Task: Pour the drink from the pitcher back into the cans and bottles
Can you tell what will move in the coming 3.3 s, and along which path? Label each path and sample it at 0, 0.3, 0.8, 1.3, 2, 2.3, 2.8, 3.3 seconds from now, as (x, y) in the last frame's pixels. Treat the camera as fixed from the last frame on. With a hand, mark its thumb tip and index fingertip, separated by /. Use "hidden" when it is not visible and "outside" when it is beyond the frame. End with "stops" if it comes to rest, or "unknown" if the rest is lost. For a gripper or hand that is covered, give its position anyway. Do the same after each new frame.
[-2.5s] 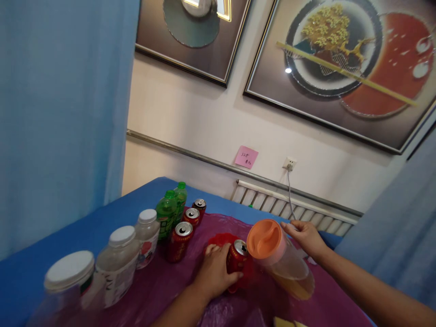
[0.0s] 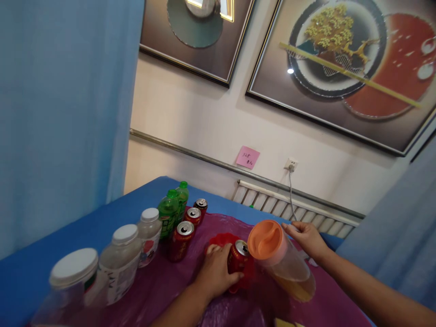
clear pitcher with orange lid: (281, 261) (281, 261) (281, 261) (281, 262) (281, 262) (278, 260) (280, 252) hidden
red drink can: (238, 257) (238, 257) (238, 257) (238, 257) (237, 257) (236, 255) (233, 251) (231, 249)
left hand: (242, 280)/(235, 252) (242, 279)/(235, 251) (242, 279)/(236, 252) (242, 279)/(236, 252) (242, 279)/(236, 251) (240, 275)/(235, 246) (237, 264)/(234, 241) (238, 260)/(235, 236)
right hand: (283, 224)/(300, 237) (283, 224)/(300, 237) (283, 225)/(300, 237) (283, 225)/(300, 237) (283, 226)/(300, 238) (285, 226)/(300, 240) (304, 233)/(309, 250) unknown

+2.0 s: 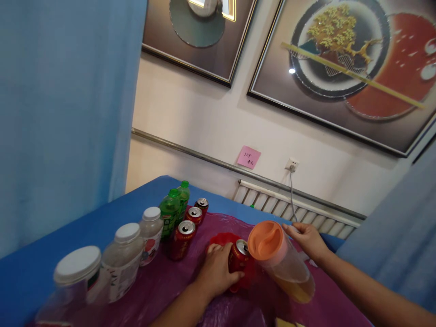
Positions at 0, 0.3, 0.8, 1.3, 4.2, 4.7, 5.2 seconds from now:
clear pitcher with orange lid: (281, 262) (278, 260) (279, 252) hidden (287, 255) stops
red drink can: (238, 256) (236, 255) (230, 251) (225, 251) (332, 266) stops
left hand: (243, 278)/(236, 250) (241, 274)/(235, 245) (238, 264)/(234, 240) (239, 259)/(235, 235) (238, 246)/(241, 236) (227, 217)/(223, 205) (212, 226)/(211, 215)
right hand: (284, 226)/(300, 238) (286, 226)/(301, 240) (305, 233)/(310, 250) unknown

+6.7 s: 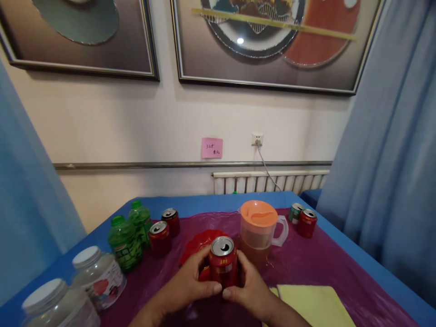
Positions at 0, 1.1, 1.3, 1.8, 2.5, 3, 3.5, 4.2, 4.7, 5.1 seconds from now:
clear pitcher with orange lid: (257, 233) (254, 237) (253, 237) (252, 238) (246, 240) (245, 242) stops
red drink can: (223, 262) (201, 252) (201, 253) (201, 257) (200, 259) stops
left hand: (221, 289)/(227, 244) (205, 263)/(201, 241) (206, 265)/(201, 243) (207, 271)/(203, 244) (207, 275)/(203, 245) stops
right hand: (224, 298)/(221, 254) (273, 214)/(277, 227) (264, 209)/(274, 223) (250, 203)/(267, 213) (240, 206)/(257, 212) (236, 208)/(254, 214) stops

